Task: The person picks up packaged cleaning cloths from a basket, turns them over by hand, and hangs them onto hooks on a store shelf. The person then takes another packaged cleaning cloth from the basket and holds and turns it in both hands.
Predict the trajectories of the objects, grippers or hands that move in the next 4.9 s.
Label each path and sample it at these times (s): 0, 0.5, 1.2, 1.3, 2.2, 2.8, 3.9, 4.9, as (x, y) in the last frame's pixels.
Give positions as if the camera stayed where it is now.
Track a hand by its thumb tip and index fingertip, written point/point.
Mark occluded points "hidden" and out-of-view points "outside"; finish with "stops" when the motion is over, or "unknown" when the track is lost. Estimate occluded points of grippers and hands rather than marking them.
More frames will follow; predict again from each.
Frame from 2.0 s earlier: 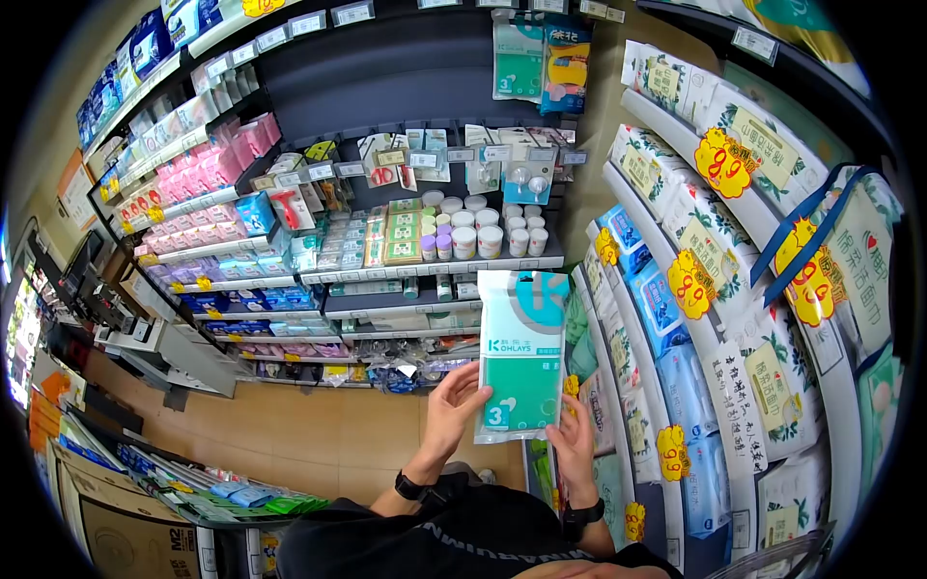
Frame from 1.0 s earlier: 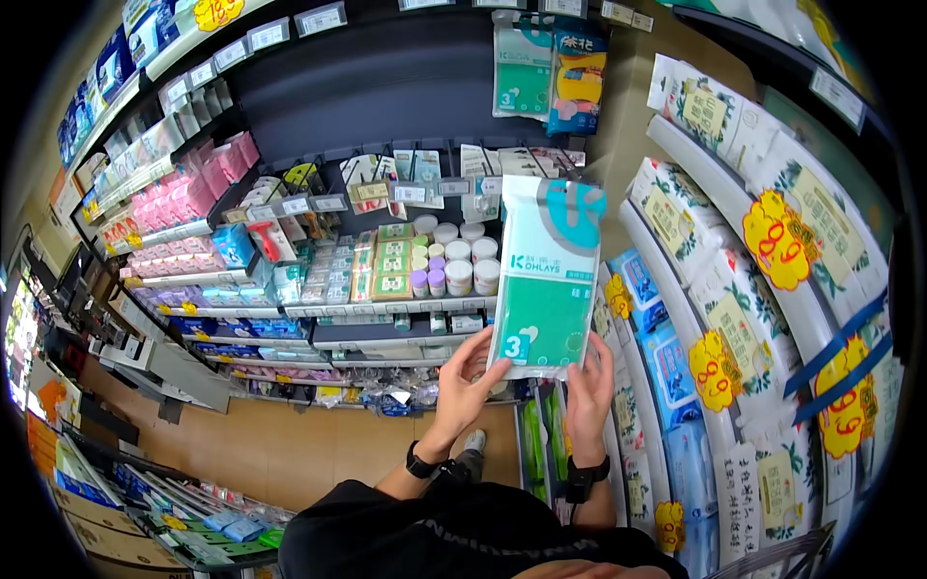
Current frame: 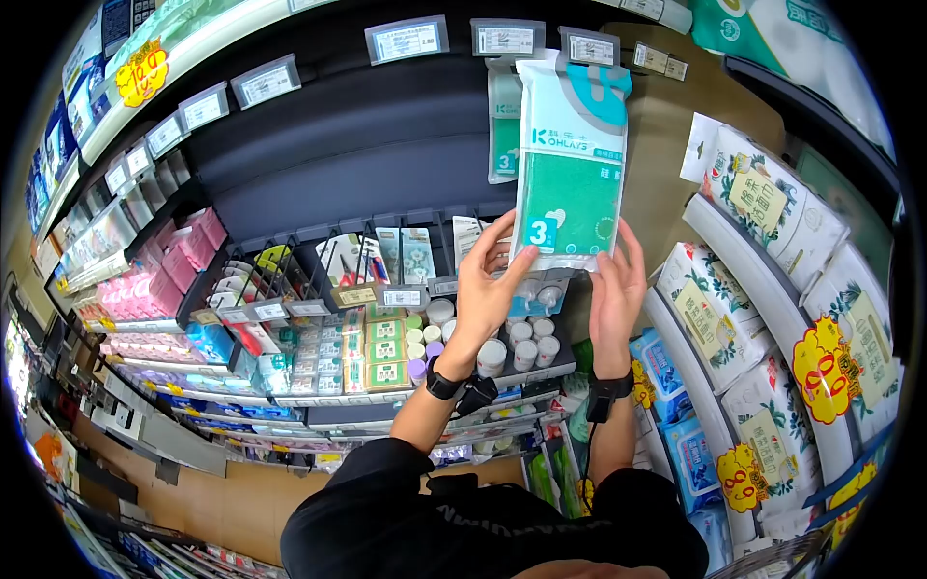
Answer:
teal and white cleaning cloth pack: (571, 164) (568, 154) (556, 148) (553, 144) (531, 141) stops
left hand: (537, 253)/(518, 211) (538, 235)/(520, 197) (517, 250)/(498, 215) (512, 259)/(494, 224) (474, 293)/(465, 266) (500, 384)/(497, 354) outside/(514, 558) outside

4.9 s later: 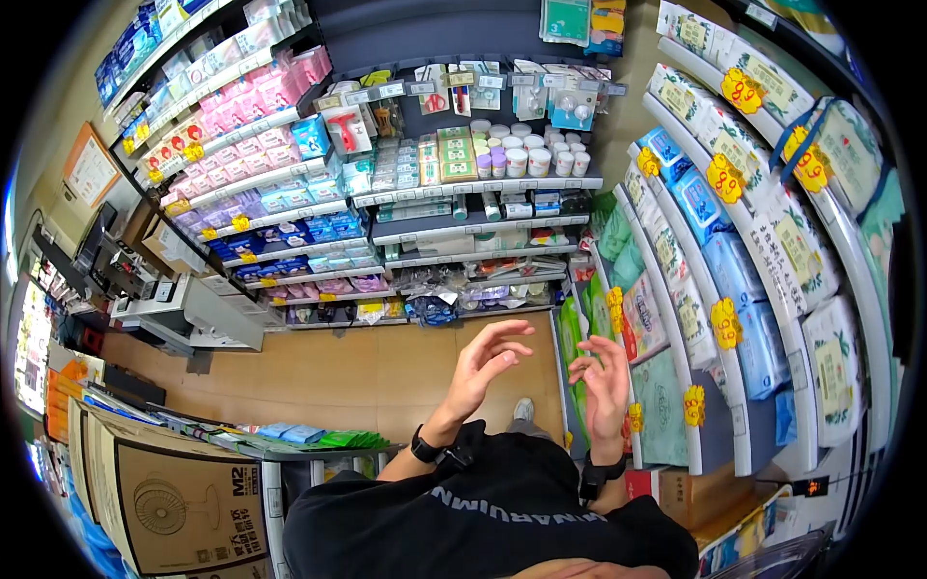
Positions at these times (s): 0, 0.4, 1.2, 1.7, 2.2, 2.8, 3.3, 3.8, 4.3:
blue and yellow sponge cloth pack: hidden (742, 540) (742, 540) (742, 540) (742, 540) (744, 543) (727, 551) stops
left hand: (513, 355)/(522, 323) (493, 426)/(511, 398) (610, 511)/(630, 493) outside/(697, 568) outside/(731, 568) (726, 572)/(738, 545) (722, 571)/(728, 544) (720, 569)/(726, 552) (719, 574)/(726, 559)
right hand: (589, 370)/(597, 336) (570, 454)/(583, 421) (636, 551)/(659, 529) outside outside outside outside stops

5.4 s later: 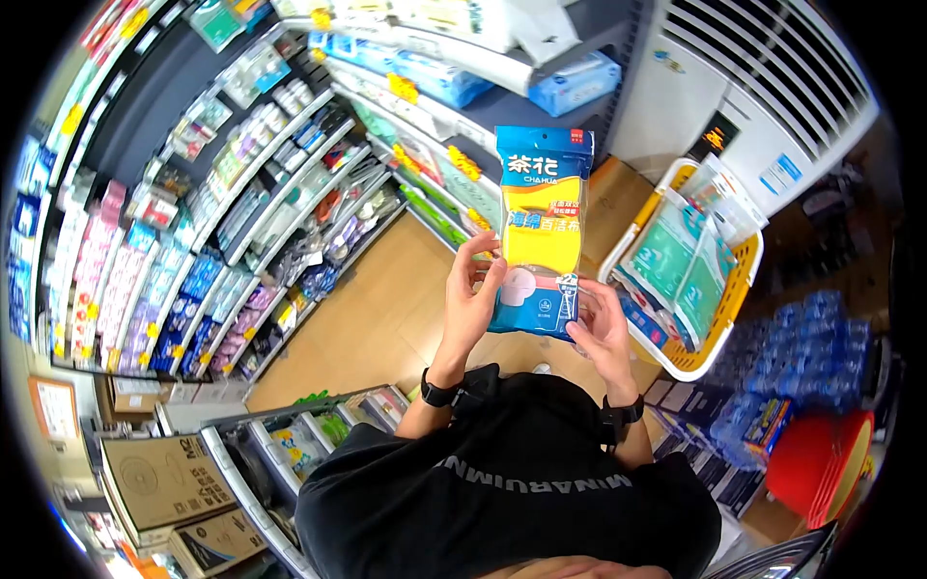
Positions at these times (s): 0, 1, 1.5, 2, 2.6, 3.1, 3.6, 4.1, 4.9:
blue and yellow sponge cloth pack: (542, 233) (313, 267) (285, 268) (275, 264) (279, 258) (282, 256) (296, 262) (299, 274) (292, 275)
left hand: (502, 265)/(495, 237) (292, 316)/(280, 298) (262, 313)/(252, 297) (251, 308)/(243, 293) (253, 301)/(245, 286) (255, 300)/(248, 285) (258, 298)/(254, 285) (265, 297)/(273, 280) (271, 301)/(266, 283)
right hand: (567, 326)/(580, 283) (326, 298)/(322, 268) (288, 296)/(288, 267) (277, 288)/(276, 261) (280, 282)/(279, 255) (285, 280)/(285, 253) (304, 278)/(304, 253) (287, 292)/(285, 271) (284, 296)/(290, 279)

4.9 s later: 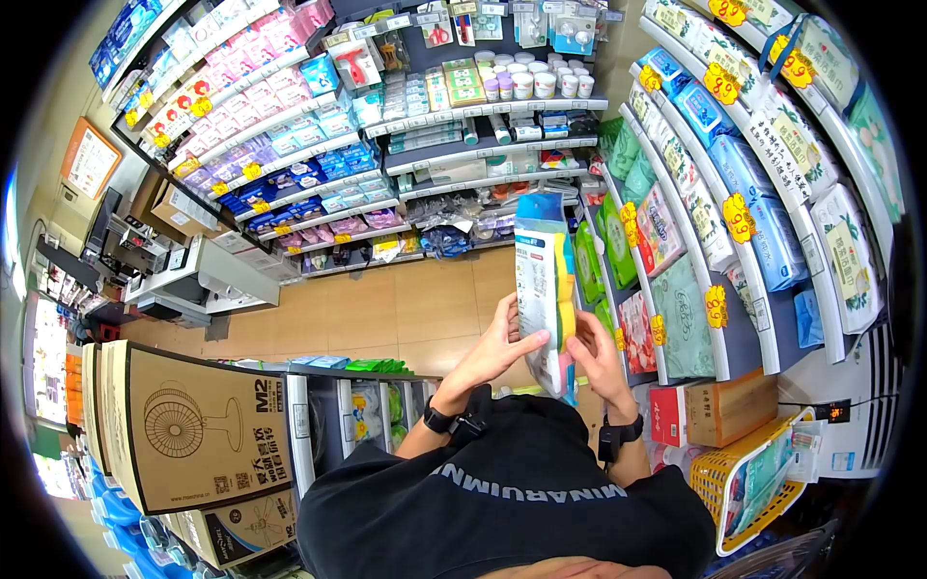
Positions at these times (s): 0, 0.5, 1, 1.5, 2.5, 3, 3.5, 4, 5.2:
left hand: (544, 333)/(525, 290) (525, 322)/(516, 294) (526, 326)/(522, 302) (523, 326)/(521, 305) (524, 325)/(522, 304) (523, 324)/(521, 304) (523, 325)/(522, 305) (516, 318)/(521, 305) (532, 329)/(525, 306)
right hand: (566, 341)/(566, 316) (587, 328)/(594, 309) (587, 330)/(593, 311) (589, 334)/(592, 311) (590, 340)/(597, 314) (589, 340)/(593, 317) (590, 340)/(592, 318) (591, 339)/(593, 318) (579, 342)/(589, 320)

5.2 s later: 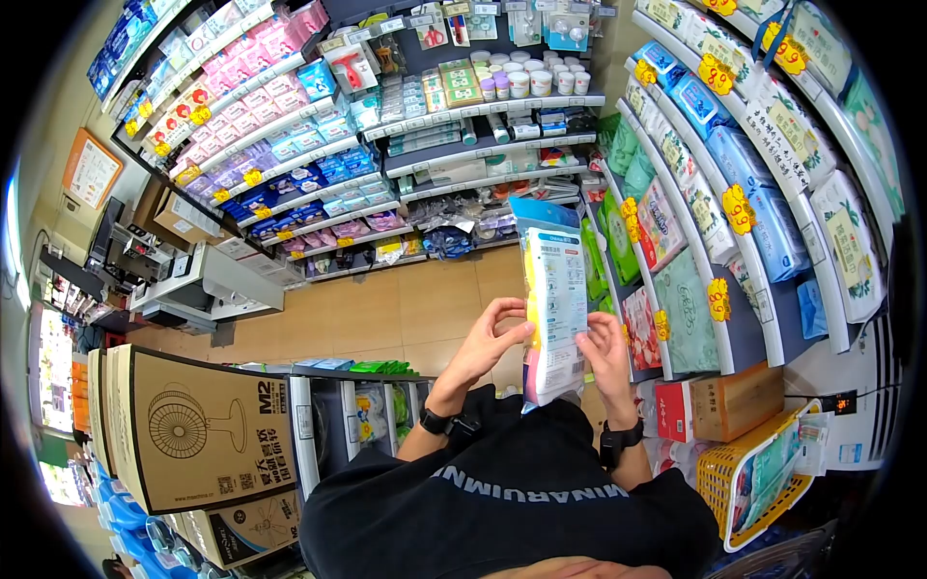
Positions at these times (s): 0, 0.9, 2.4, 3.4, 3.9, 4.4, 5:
blue and yellow sponge cloth pack: (552, 300) (545, 315) (559, 259) (628, 117) (613, 86) (601, 11) outside
left hand: (531, 326)/(524, 303) (545, 338)/(520, 304) (539, 280)/(533, 265) (621, 175)/(612, 159) (608, 139)/(594, 121) (581, 56)/(572, 41) outside
right hand: (579, 338)/(589, 316) (565, 347)/(562, 319) (587, 333)/(593, 312) (653, 181)/(655, 167) (641, 144)/(644, 131) (619, 60)/(627, 50) (608, 3)/outside

